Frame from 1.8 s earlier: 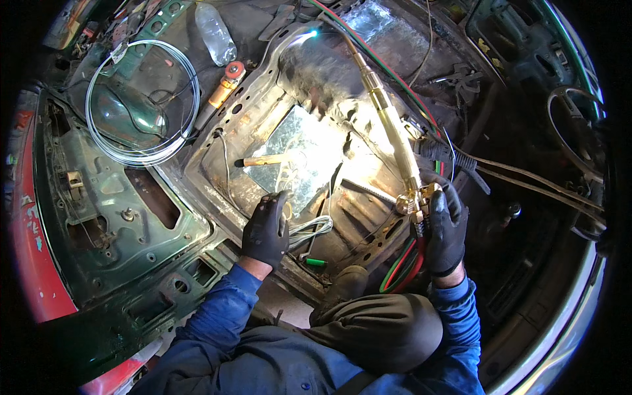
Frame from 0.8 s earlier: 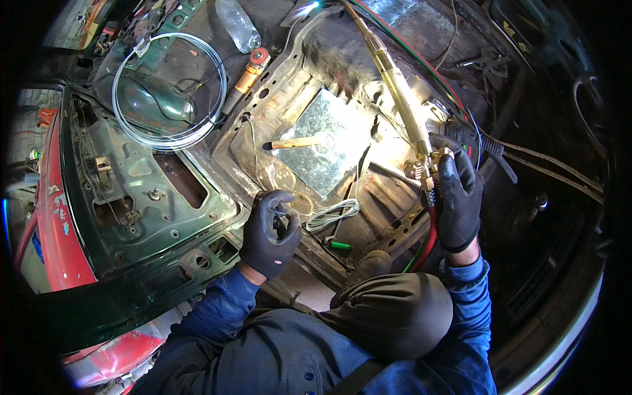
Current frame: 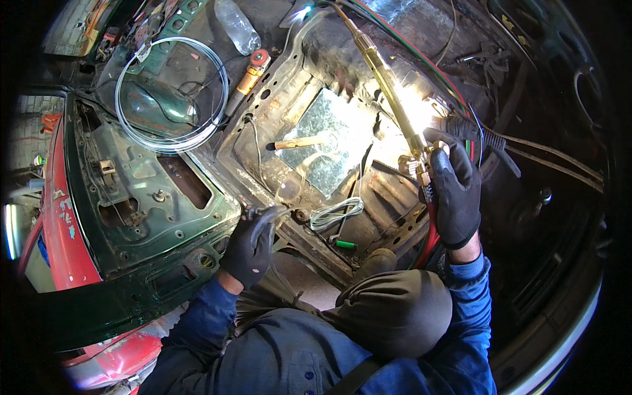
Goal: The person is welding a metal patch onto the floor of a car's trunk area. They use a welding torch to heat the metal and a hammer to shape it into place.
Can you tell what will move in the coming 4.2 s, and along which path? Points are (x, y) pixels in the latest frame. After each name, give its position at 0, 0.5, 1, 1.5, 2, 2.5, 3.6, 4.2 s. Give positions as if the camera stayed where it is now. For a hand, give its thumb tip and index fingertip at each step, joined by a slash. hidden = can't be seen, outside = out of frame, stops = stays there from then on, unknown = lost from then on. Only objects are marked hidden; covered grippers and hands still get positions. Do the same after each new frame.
brass welding torch: (400, 105) (414, 96) (406, 90) (401, 96) (401, 106) (390, 110) (371, 109) (381, 134)
clear safety glasses: (299, 176) (273, 127) (330, 174) (365, 231) (374, 310) hidden hidden hidden
small folded bundle of filler wire: (337, 212) (337, 212) (337, 212) (337, 212) (337, 212) (337, 212) (324, 162) (325, 168)
left hand: (267, 227)/(276, 208) (229, 181)/(220, 141) (281, 145)/(272, 94) (290, 191)/(270, 127) (262, 191)/(255, 132) (220, 215)/(233, 175) (337, 173)/(334, 159) (331, 167)/(335, 162)
right hand: (431, 153)/(427, 134) (445, 148)/(438, 135) (448, 150)/(439, 136) (441, 153)/(435, 138) (435, 150)/(431, 134) (427, 149)/(421, 134) (396, 142)/(400, 130) (404, 170)/(411, 160)

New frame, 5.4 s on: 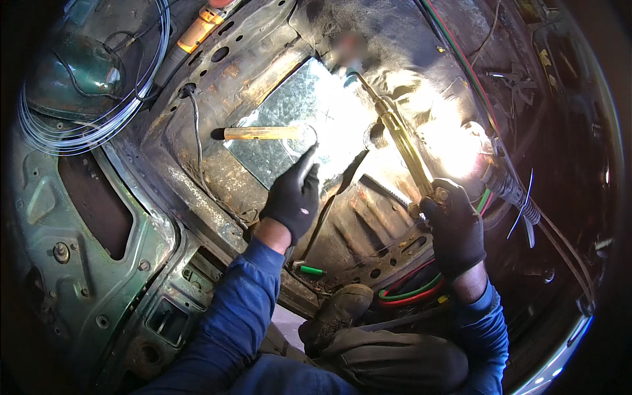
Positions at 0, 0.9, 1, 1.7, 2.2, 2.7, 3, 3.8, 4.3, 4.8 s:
brass welding torch: (406, 146) (399, 140) (398, 140) (401, 141) (402, 141) (423, 154) (434, 166) (420, 171) stops
small folded bundle of filler wire: (307, 178) (323, 177) (323, 177) (324, 177) (324, 177) (318, 190) (352, 241) (431, 277) stops
left hand: (317, 170)/(318, 149) (329, 179)/(327, 150) (330, 179)/(327, 148) (330, 178)/(326, 148) (331, 177)/(326, 146) (328, 186)/(322, 164) (382, 239)/(376, 213) (447, 281)/(458, 252) stops
right hand: (424, 203)/(433, 187) (420, 196)/(431, 175) (419, 198)/(429, 175) (421, 194)/(430, 175) (420, 198)/(429, 176) (485, 224)/(465, 212) (481, 228)/(462, 216) (472, 253)/(455, 234) stops

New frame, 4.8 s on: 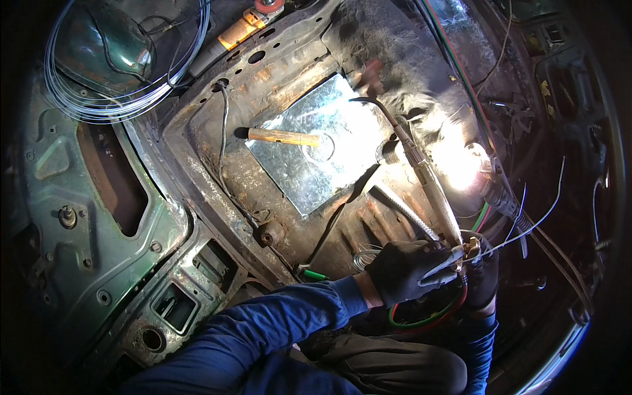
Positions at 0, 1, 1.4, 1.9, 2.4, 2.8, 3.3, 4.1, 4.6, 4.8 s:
brass welding torch: (429, 182) (429, 183) (428, 181) (428, 181) (428, 181) (428, 182) (429, 182) (431, 184) (428, 172) (429, 166)
small folded bundle of filler wire: (439, 269) (440, 268) (440, 265) (439, 263) (439, 263) (439, 263) (440, 263) (438, 261) (342, 220) (334, 214)
left hand: (452, 278)/(461, 250) (448, 278)/(460, 251) (448, 275)/(460, 247) (447, 274)/(457, 246) (448, 275)/(458, 247) (447, 275)/(460, 248) (446, 273)/(456, 247) (443, 273)/(457, 245) (350, 187)/(341, 155) (342, 187)/(339, 167)
right hand: (474, 249)/(457, 238) (474, 249)/(456, 239) (473, 244)/(455, 235) (473, 245)/(456, 236) (473, 244)/(455, 236) (473, 244)/(456, 236) (473, 243)/(455, 236) (472, 242)/(455, 234) (459, 227)/(450, 220) (453, 217)/(449, 209)

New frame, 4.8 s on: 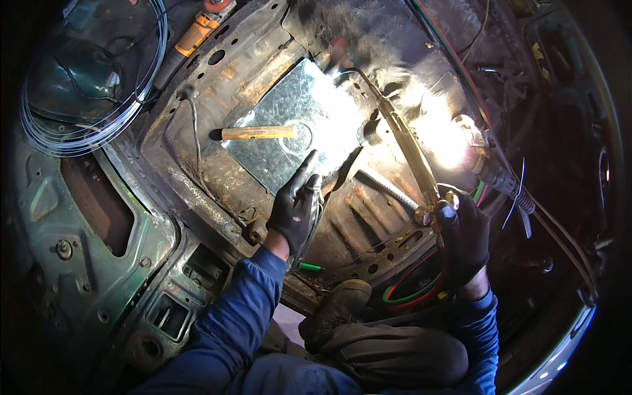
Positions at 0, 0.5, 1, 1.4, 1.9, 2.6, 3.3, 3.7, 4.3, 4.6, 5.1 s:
brass welding torch: (409, 147) (396, 139) (390, 139) (390, 140) (389, 138) (388, 160) (377, 159) (372, 156) stops
small folded bundle of filler wire: (314, 207) (317, 177) (318, 176) (318, 176) (317, 176) (292, 216) (284, 207) (283, 204) stops
left hand: (318, 178)/(315, 157) (321, 166)/(321, 146) (323, 166)/(322, 143) (322, 164)/(320, 143) (322, 164)/(321, 142) (308, 171)/(307, 150) (297, 159)/(300, 142) (298, 156)/(300, 139) stops
right hand: (440, 203)/(438, 192) (419, 184)/(424, 173) (413, 181)/(417, 170) (412, 179)/(418, 170) (410, 177)/(414, 168) (403, 212)/(407, 196) (390, 211)/(394, 197) (384, 207)/(388, 194) stops

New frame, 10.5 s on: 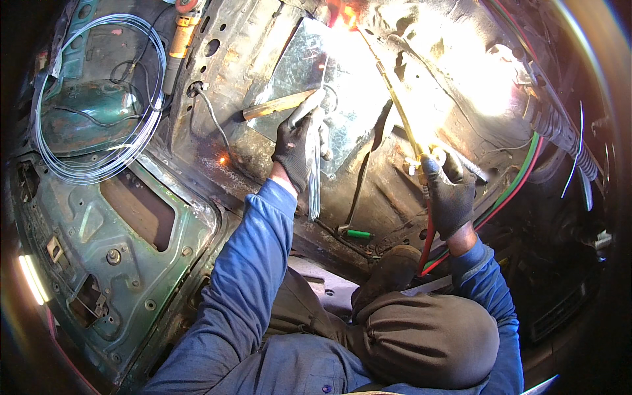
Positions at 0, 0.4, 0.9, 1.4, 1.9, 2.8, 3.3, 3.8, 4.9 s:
brass welding torch: (398, 106) (398, 106) (398, 105) (405, 104) (418, 109) (391, 99) (384, 90) (377, 80) (379, 83)
small folded bundle of filler wire: (313, 171) (313, 171) (313, 172) (317, 171) (329, 186) (356, 206) (382, 207) (368, 220) (368, 220)
right hand: (425, 158)/(426, 151) (424, 158)/(426, 150) (425, 157)/(425, 150) (436, 167)/(438, 150) (455, 179)/(452, 159) (438, 172)/(439, 146) (412, 148)/(424, 134) (403, 133)/(414, 119) (402, 128)/(415, 117)

